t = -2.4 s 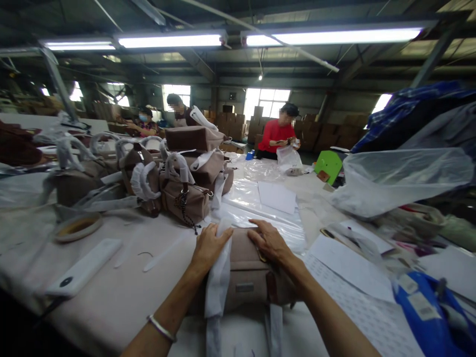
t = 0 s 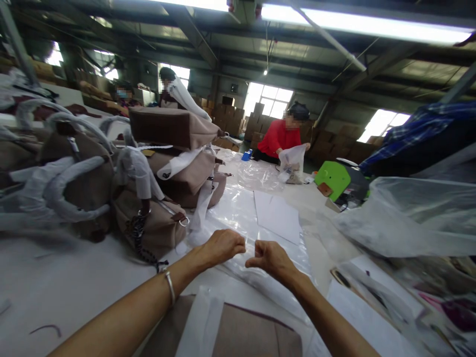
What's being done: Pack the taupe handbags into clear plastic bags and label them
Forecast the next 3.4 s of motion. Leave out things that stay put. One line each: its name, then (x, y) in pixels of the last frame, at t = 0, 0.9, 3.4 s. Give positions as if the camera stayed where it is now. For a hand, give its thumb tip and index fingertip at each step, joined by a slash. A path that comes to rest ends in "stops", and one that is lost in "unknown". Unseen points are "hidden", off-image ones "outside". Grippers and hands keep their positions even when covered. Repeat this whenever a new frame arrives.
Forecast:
clear plastic bag: (253, 250) (257, 260) hidden
left hand: (243, 250)/(243, 251) (233, 267)/(232, 260) unknown
right hand: (250, 258)/(256, 259) (281, 264)/(279, 264) unknown

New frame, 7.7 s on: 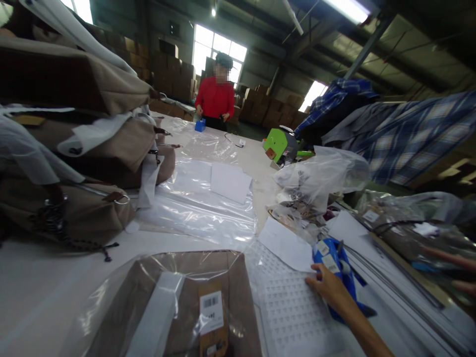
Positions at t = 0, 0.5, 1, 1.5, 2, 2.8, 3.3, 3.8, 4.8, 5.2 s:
white sheet of labels: (286, 245) (291, 239) (310, 241) (251, 259) (258, 240) (259, 237) (257, 249) (257, 245) (256, 248) (254, 249)
right hand: (311, 275)/(311, 268) (316, 260)/(312, 259) (300, 200)/(302, 204) (228, 200)/(234, 200) (251, 189)/(254, 189) (255, 220)/(259, 203) (254, 229)/(257, 211) (256, 225)/(254, 217) (260, 215)/(256, 215) (262, 214)/(257, 217)

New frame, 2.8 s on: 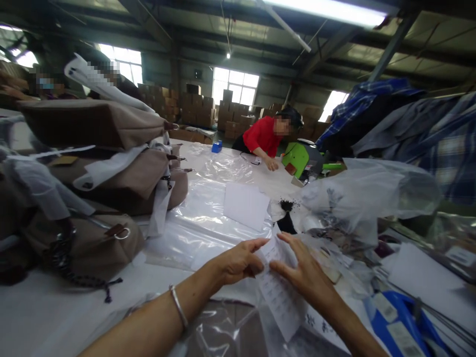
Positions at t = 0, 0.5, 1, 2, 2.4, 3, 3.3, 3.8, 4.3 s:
white sheet of labels: (281, 286) (279, 306) (278, 300) (276, 305) (275, 306) (278, 294) (278, 289) stops
small label sticker: hidden hidden hidden hidden (275, 252) (290, 243) (272, 248) (186, 285) (158, 296)
left hand: (261, 274)/(278, 246) (277, 266)/(277, 260) (277, 273)/(279, 257) (271, 260)/(276, 262) (270, 263)/(277, 265) (268, 255)/(268, 236) (268, 256)/(275, 261) (184, 298)/(182, 303) (102, 345)/outside
right hand: (274, 259)/(277, 235) (272, 273)/(276, 246) (275, 268)/(271, 257) (279, 254)/(274, 254) (281, 253)/(276, 256) (293, 244)/(290, 248) (278, 253)/(273, 249) (200, 279)/(200, 268) (152, 302)/(169, 306)

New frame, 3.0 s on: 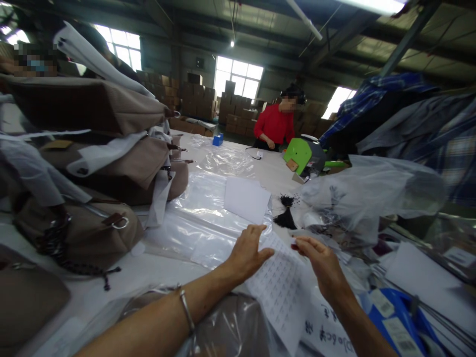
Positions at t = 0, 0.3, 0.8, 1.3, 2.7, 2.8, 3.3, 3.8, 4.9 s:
taupe handbag: (219, 329) (219, 329) (219, 329) (219, 329) (219, 329) (219, 329) outside outside outside
clear plastic bag: (219, 327) (219, 327) (219, 327) (219, 327) (219, 327) (219, 327) outside outside outside
small label sticker: (292, 238) (276, 242) (189, 278) (159, 289) (127, 318) (128, 321) hidden hidden hidden
left hand: (270, 249)/(270, 231) (272, 250)/(279, 256) (186, 292)/(184, 296) (99, 337)/outside outside outside outside unknown
right hand: (296, 239)/(292, 243) (282, 248)/(278, 244) (204, 272)/(203, 261) (152, 295)/(170, 299) (134, 315)/(133, 330) (135, 317)/(137, 327) outside/(174, 325) unknown

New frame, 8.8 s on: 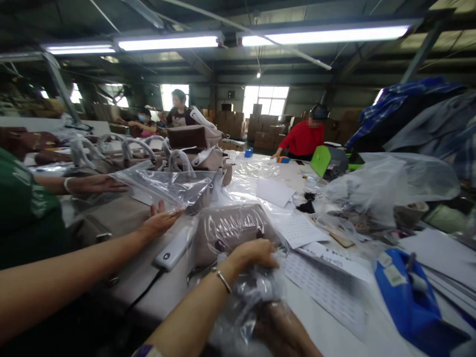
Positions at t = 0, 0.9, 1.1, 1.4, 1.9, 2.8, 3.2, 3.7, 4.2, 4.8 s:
taupe handbag: (234, 233) (245, 225) (247, 228) stops
clear plastic bag: (238, 268) (251, 268) (267, 272) (254, 272) (257, 272) (246, 284) (252, 287) (252, 265) (252, 259) (250, 261)
left hand: (278, 269)/(273, 267) (242, 261)/(249, 244) (240, 262)/(248, 245) (234, 324)/(228, 286) (199, 325)/(203, 315) (155, 327)/(164, 307) outside/(172, 319) (185, 287)/(189, 255) (208, 279)/(212, 251) (202, 268)/(206, 266)

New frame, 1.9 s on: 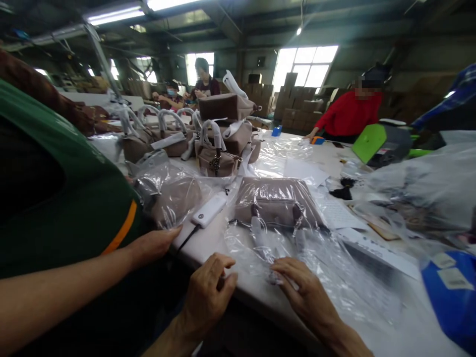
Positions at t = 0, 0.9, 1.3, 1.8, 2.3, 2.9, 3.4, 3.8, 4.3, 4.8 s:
clear plastic bag: (286, 243) (274, 251) (279, 254) (282, 236) (282, 230) (281, 232) (287, 235) (291, 237) (299, 242) (290, 236)
piece of clear tape: hidden hidden hidden hidden hidden hidden hidden outside (439, 277) (364, 252)
left hand: (234, 272)/(237, 265) (196, 265)/(201, 253) (203, 296)/(208, 263) (221, 241)/(223, 217) (238, 241)/(242, 218) (234, 229)/(238, 229) (267, 203)/(267, 207) stops
right hand: (277, 274)/(269, 273) (334, 297)/(321, 280) (356, 326)/(352, 294) (255, 243)/(250, 248) (263, 228)/(260, 234) (252, 231)/(251, 235) (271, 255)/(270, 258) outside unknown

